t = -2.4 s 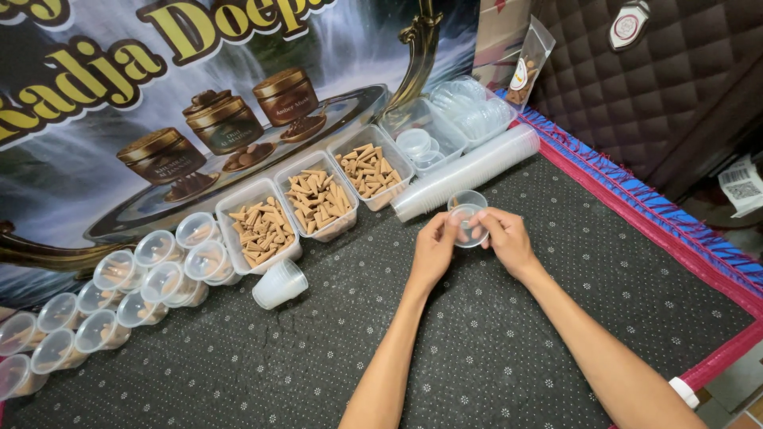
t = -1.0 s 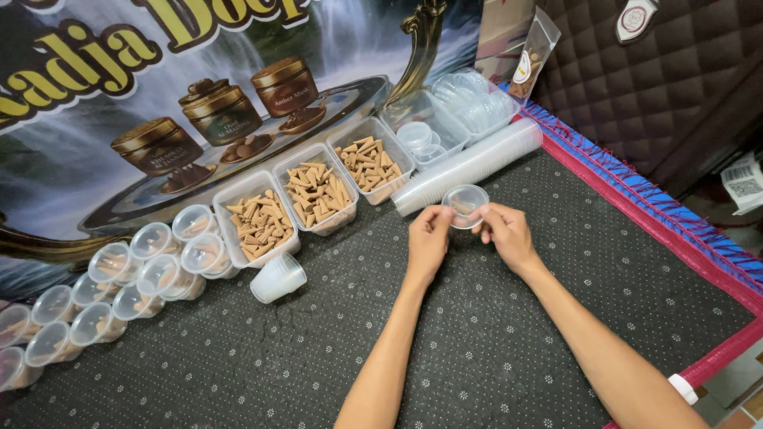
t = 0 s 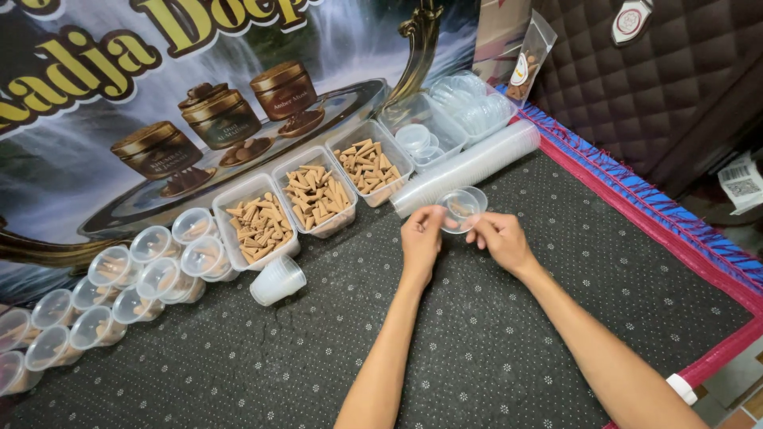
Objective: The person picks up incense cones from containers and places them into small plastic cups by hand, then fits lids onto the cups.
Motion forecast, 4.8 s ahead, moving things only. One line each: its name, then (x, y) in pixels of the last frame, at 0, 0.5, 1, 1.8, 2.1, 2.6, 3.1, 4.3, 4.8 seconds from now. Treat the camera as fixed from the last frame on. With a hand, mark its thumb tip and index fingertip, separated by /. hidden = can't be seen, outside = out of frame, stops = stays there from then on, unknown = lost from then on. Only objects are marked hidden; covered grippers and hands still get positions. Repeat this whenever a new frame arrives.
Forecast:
small clear plastic cup with incense cones: (467, 204) (467, 204) (467, 204) (467, 204) (467, 204) (463, 210) (453, 214) (456, 209) (456, 208)
clear round plastic lid: (458, 212) (462, 223) (461, 210) (470, 231) (483, 210) (466, 206) (454, 208) stops
left hand: (438, 209)/(443, 209) (443, 207)/(453, 208) (443, 211)/(450, 217) (456, 214)/(466, 222) (455, 213)/(458, 209) (466, 229)/(460, 224) (464, 224)/(446, 206) (460, 218)/(445, 193) (452, 216)/(441, 193)
right hand: (474, 219)/(463, 228) (476, 217)/(463, 227) (476, 213)/(464, 223) (479, 213)/(465, 221) (499, 197)/(483, 202) (487, 198)/(479, 183) (468, 218)/(456, 203) (455, 223)/(457, 190) (463, 221)/(458, 193)

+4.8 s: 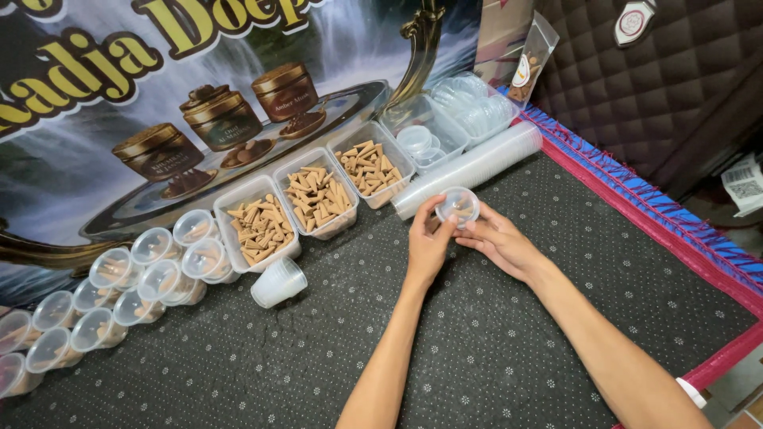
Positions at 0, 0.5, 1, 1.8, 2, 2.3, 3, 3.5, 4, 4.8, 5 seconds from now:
left hand: (454, 218)/(443, 195) (453, 216)/(444, 193) (451, 215)/(436, 196) (459, 218)/(440, 193) (458, 218)/(440, 192) (452, 216)/(433, 189) (453, 217)/(439, 192) (437, 210)/(433, 200) (452, 216)/(440, 196) (442, 212)/(439, 201) (458, 217)/(442, 197)
right hand: (465, 223)/(459, 194) (478, 212)/(463, 196) (465, 224)/(464, 190) (468, 223)/(462, 195) (473, 217)/(462, 195) (474, 215)/(463, 194) (464, 225)/(462, 194) (469, 222)/(465, 197) (462, 226)/(461, 196) stops

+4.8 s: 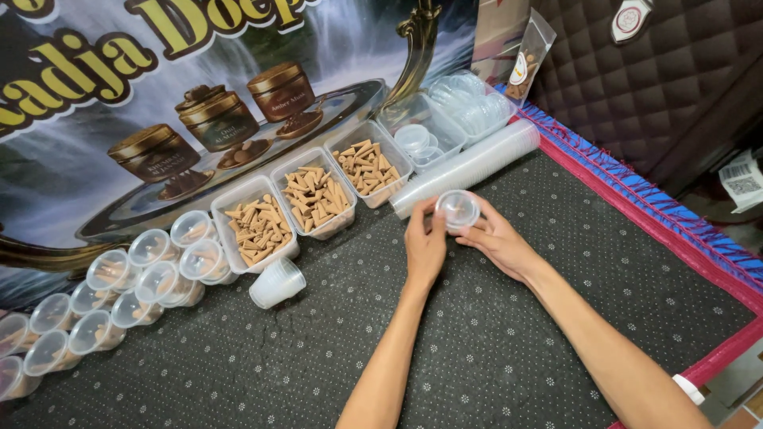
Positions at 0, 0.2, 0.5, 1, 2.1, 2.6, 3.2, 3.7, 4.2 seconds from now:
left hand: (440, 211)/(437, 200) (455, 216)/(440, 196) (447, 215)/(437, 195) (430, 206)/(431, 200) (459, 218)/(441, 193) (443, 216)/(435, 192) (451, 218)/(435, 192) (445, 213)/(428, 190) (457, 218)/(439, 197)
right hand: (458, 230)/(461, 192) (458, 229)/(461, 194) (463, 224)/(458, 194) (464, 223)/(462, 194) (461, 229)/(462, 194) (473, 213)/(460, 198) (461, 226)/(458, 195) (476, 211)/(462, 199) (461, 228)/(459, 196)

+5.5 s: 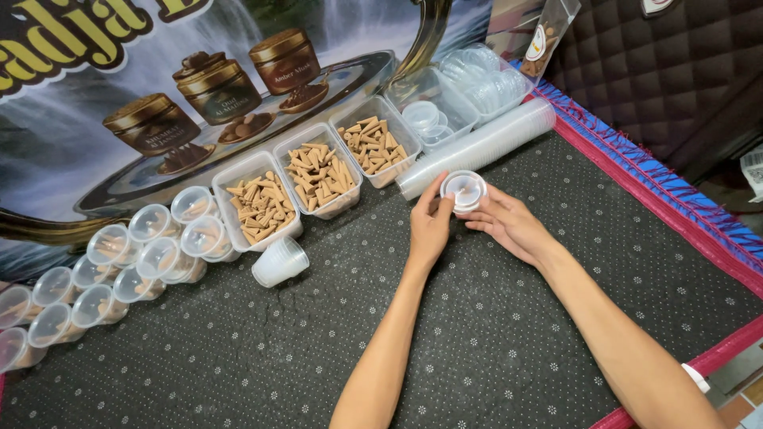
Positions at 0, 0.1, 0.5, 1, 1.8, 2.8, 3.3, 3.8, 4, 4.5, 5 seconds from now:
small clear plastic cup with incense cones: (463, 195) (463, 196) (469, 195) (463, 196) (464, 195) (460, 195) (471, 196) (458, 193) (398, 198) (143, 282) (100, 289)
clear round plastic lid: (463, 189) (463, 191) (470, 191) (463, 190) (464, 190) (460, 191) (471, 193) (457, 189) (396, 192) (139, 278) (97, 284)
left hand: (450, 194)/(445, 173) (450, 192)/(445, 173) (459, 197)/(450, 178) (452, 196)/(446, 174) (456, 197)/(446, 174) (451, 197)/(443, 174) (472, 203)/(453, 176) (462, 210)/(446, 171) (396, 219)/(379, 172) (146, 304)/(110, 268) (112, 298)/(70, 284)
right hand: (476, 198)/(466, 179) (482, 194)/(468, 179) (468, 212)/(473, 177) (476, 199)/(465, 180) (473, 207)/(468, 179) (475, 204)/(465, 181) (471, 216)/(472, 177) (482, 200)/(461, 179) (421, 195)/(404, 179) (166, 275)/(169, 261) (134, 287)/(136, 262)

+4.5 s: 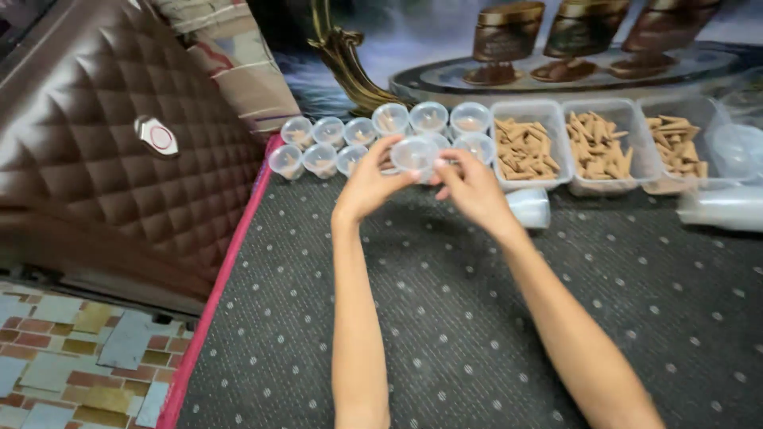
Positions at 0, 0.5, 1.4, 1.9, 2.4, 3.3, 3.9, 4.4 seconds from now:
small clear plastic cup with incense cones: (415, 160) (382, 148) (385, 151) (383, 152) (385, 150) stops
clear round plastic lid: (414, 155) (381, 143) (385, 144) (383, 146) (385, 144) stops
small clear plastic cup: hidden hidden hidden hidden hidden hidden (542, 202) (625, 223)
left hand: (420, 179)/(402, 135) (392, 159)/(363, 132) (394, 158)/(365, 133) (404, 160)/(365, 138) (407, 152)/(365, 130) (548, 193)/(544, 175) (545, 211)/(554, 194) (643, 235)/(645, 180)
right hand: (438, 163)/(439, 154) (411, 159)/(416, 141) (428, 164)/(425, 145) (427, 164)/(425, 148) (426, 163)/(423, 147) (563, 195)/(560, 185) (549, 208)/(547, 200) (633, 203)/(633, 198)

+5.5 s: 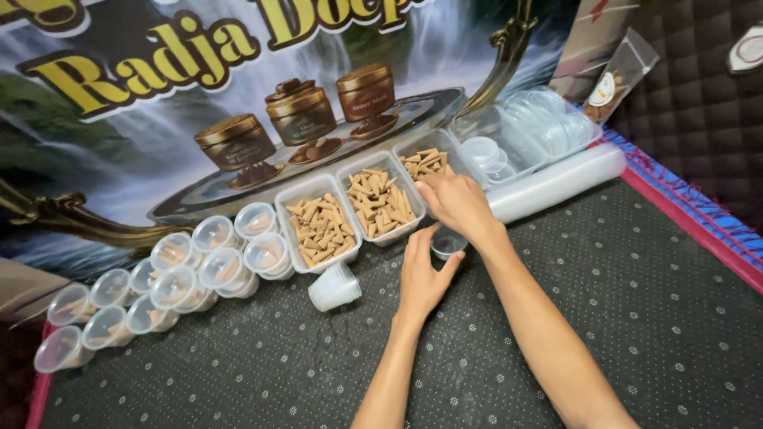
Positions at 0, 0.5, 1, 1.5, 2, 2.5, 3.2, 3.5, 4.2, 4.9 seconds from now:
brown incense cone: hidden hidden hidden hidden hidden (427, 202) (444, 236) hidden hidden hidden
right hand: (419, 185)/(424, 192) (413, 191)/(426, 203) (414, 193)/(432, 210) (414, 191)/(432, 208) (413, 191)/(434, 211) (424, 205)/(425, 202) (448, 237)/(446, 235) (442, 242)/(440, 242) (444, 212)/(443, 213) (450, 167)/(447, 161)

